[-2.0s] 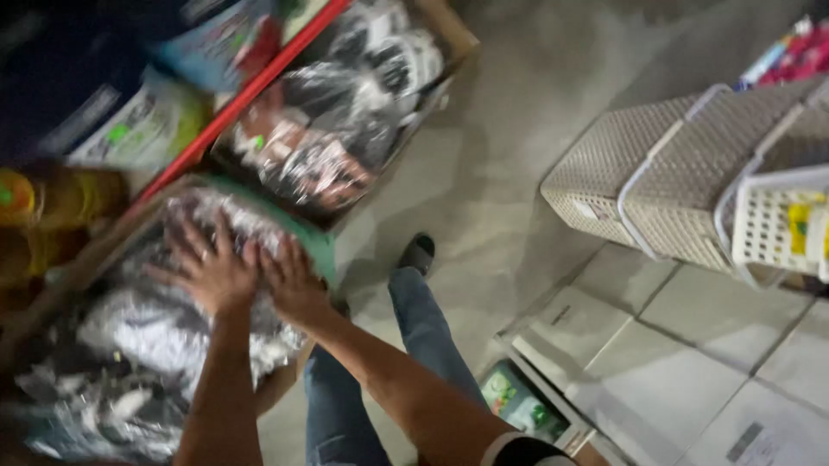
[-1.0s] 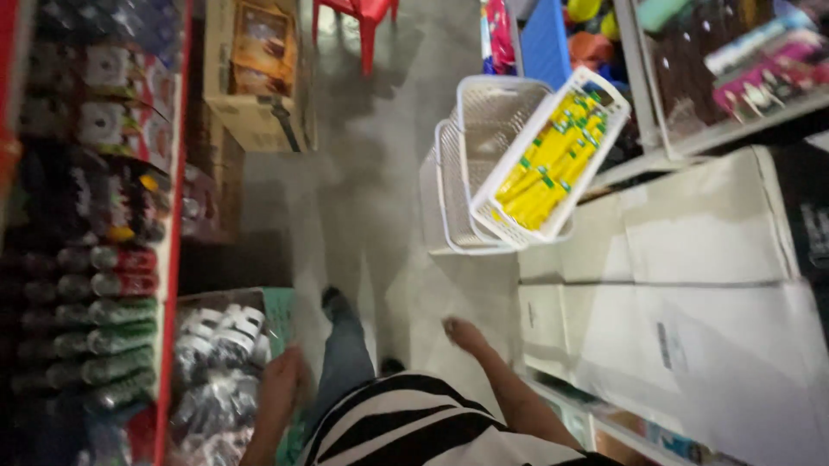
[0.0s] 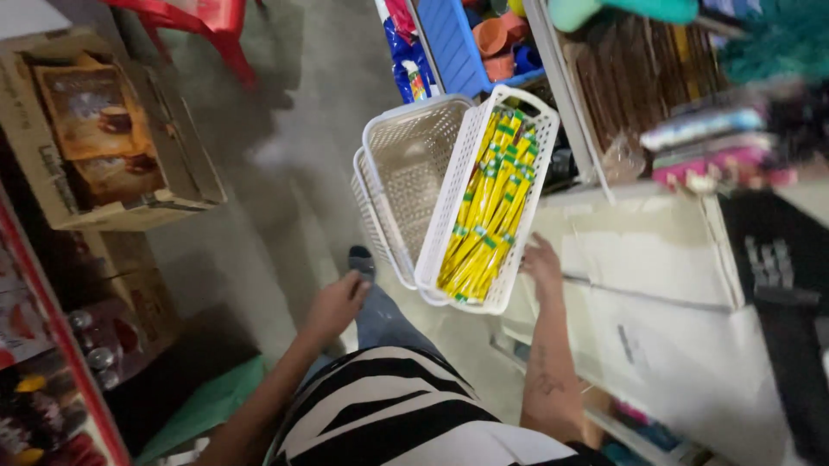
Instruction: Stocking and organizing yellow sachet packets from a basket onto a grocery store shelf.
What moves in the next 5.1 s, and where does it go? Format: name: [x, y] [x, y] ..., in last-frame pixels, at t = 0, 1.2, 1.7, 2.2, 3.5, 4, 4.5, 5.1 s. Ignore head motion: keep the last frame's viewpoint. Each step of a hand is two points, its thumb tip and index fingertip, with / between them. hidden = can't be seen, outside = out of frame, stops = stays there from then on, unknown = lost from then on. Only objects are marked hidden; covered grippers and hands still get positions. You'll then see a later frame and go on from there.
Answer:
left hand: [365, 285]/[358, 290] [253, 255]/[244, 256] [236, 235]/[230, 249] [256, 231]/[254, 234] [129, 445]/outside outside outside [148, 383]/[132, 380]

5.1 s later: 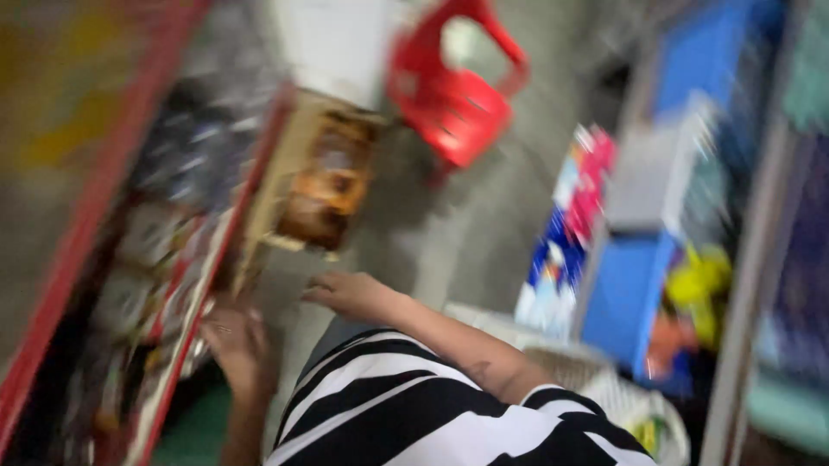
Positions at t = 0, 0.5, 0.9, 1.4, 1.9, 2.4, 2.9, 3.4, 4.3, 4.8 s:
white basket of yellow sachets: [637, 425] [637, 425] [620, 325] [591, 339] [580, 353] [534, 348] [476, 305] [429, 232] [326, 4] outside
left hand: [251, 319]/[244, 309] [478, 247]/[484, 240] [610, 250]/[613, 239] [609, 247]/[619, 236] [581, 262]/[588, 253] [513, 262]/[514, 252] [383, 268]/[374, 259] [299, 314]/[282, 303] [313, 187]/[310, 191] [312, 143]/[297, 146]
right hand: [327, 304]/[305, 296] [577, 387]/[587, 369] [631, 456]/[633, 454] [576, 431]/[580, 419] [604, 465]/[614, 447] [581, 460]/[589, 436] [567, 358]/[566, 345] [564, 175]/[552, 148] outside outside

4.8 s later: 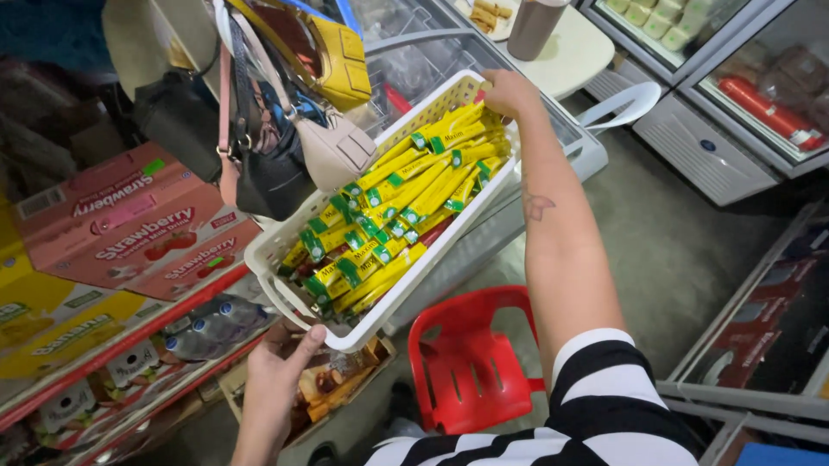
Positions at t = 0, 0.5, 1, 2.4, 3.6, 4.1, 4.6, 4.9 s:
beige shopping basket: outside outside outside outside outside [271, 430] [300, 416] [321, 404]
left hand: [317, 327]/[314, 316] [277, 335]/[286, 340] outside outside outside [207, 461]/[197, 460] [218, 462]/outside [230, 443]/[220, 457]
right hand: [492, 93]/[478, 73] [542, 132]/[548, 99] outside outside [446, 413]/[447, 387] [440, 332]/[433, 307] [447, 338]/[447, 316] [454, 339]/[457, 323]

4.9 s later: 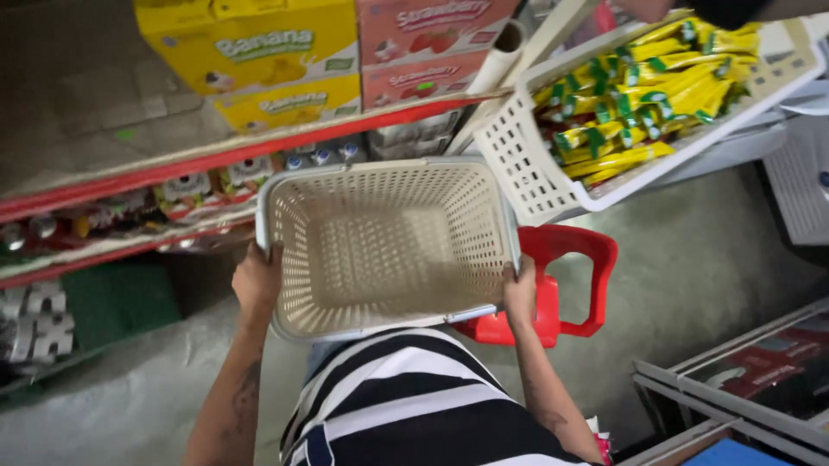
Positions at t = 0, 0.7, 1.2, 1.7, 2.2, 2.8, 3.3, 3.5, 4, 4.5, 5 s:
white basket of yellow sachets: [641, 104] [641, 104] [634, 181] [668, 285] [449, 284] [376, 266] [374, 268] [382, 272] [387, 235] [401, 242] [422, 235]
beige shopping basket: [386, 249] [367, 295] stops
left hand: [280, 242]/[263, 250] [357, 191]/[351, 173] [541, 191]/[538, 169] [589, 300]/[597, 256] [398, 357]/[415, 324] [345, 299]/[363, 310] [251, 219]/[236, 209] [262, 209]/[244, 193] [249, 194]/[241, 204] [260, 179]/[256, 186] [282, 175]/[272, 180]
right hand: [509, 264]/[517, 253] [688, 185]/[696, 172] [694, 200]/[707, 183] [749, 317]/[758, 304] [515, 270]/[509, 239] [434, 239]/[425, 219] [526, 267]/[542, 244] [538, 325]/[531, 336] [538, 254]/[536, 267] [542, 264]/[538, 276] [557, 262]/[551, 270]

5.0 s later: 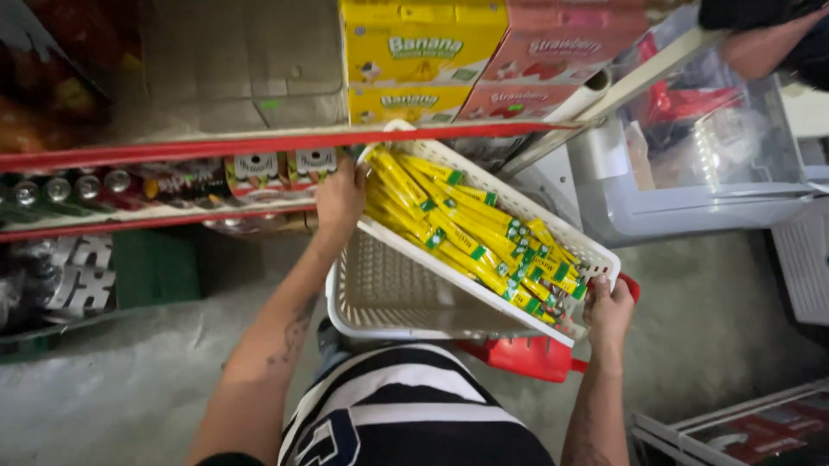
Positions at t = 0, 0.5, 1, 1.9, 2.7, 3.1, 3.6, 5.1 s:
clear plastic container: [240, 58] [240, 58] [240, 58] [240, 58] [222, 60] [243, 66] stops
white basket of yellow sachets: [477, 239] [468, 248] [465, 248] [462, 252] [467, 260] stops
yellow sachet: hidden hidden hidden hidden hidden hidden [453, 223] [188, 20]
left hand: [362, 167]/[349, 171] [361, 170]/[349, 175] [359, 172]/[345, 168] [350, 158]/[351, 156] [233, 137]/[228, 103] [221, 127]/[251, 111] [248, 148]/[247, 117] [174, 48]/[169, 30]
right hand: [600, 277]/[593, 285] [591, 288]/[585, 291] [587, 286]/[583, 292] [382, 205]/[380, 171] [411, 241]/[416, 220] [421, 234]/[430, 208] [441, 223]/[443, 209] outside

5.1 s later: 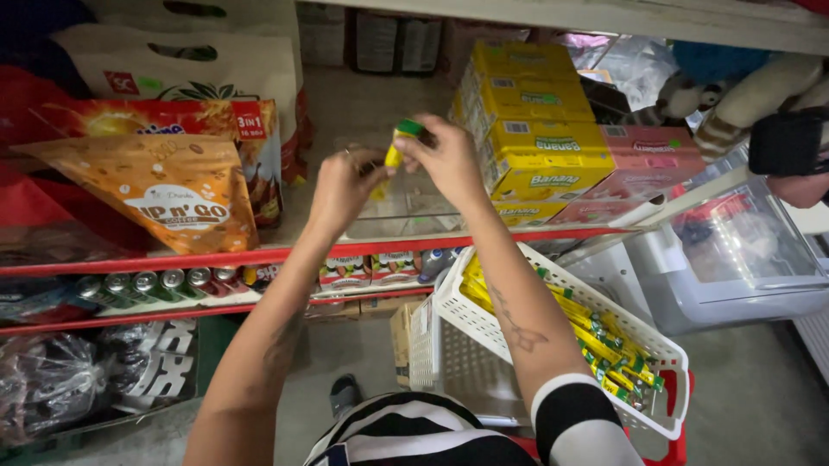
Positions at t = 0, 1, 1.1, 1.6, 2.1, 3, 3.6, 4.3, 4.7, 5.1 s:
yellow sachet: [395, 153] [349, 153] stops
yellow sachet: hidden hidden hidden hidden hidden [419, 170] [362, 154] stops
left hand: [392, 174]/[385, 161] [348, 149]/[335, 131] [347, 147]/[334, 128] [406, 186]/[398, 177] [494, 267]/[488, 262] [357, 185]/[351, 170] [341, 138]/[341, 125] [336, 134]/[337, 126] [340, 139]/[336, 124] [336, 141]/[335, 126]
right hand: [399, 143]/[400, 131] [364, 154]/[369, 126] [368, 163]/[373, 137] [510, 255]/[513, 246] [547, 293]/[557, 289] [428, 174]/[424, 160] [370, 146]/[374, 128] [372, 143]/[368, 130] [362, 144]/[368, 130] [364, 142]/[368, 125]

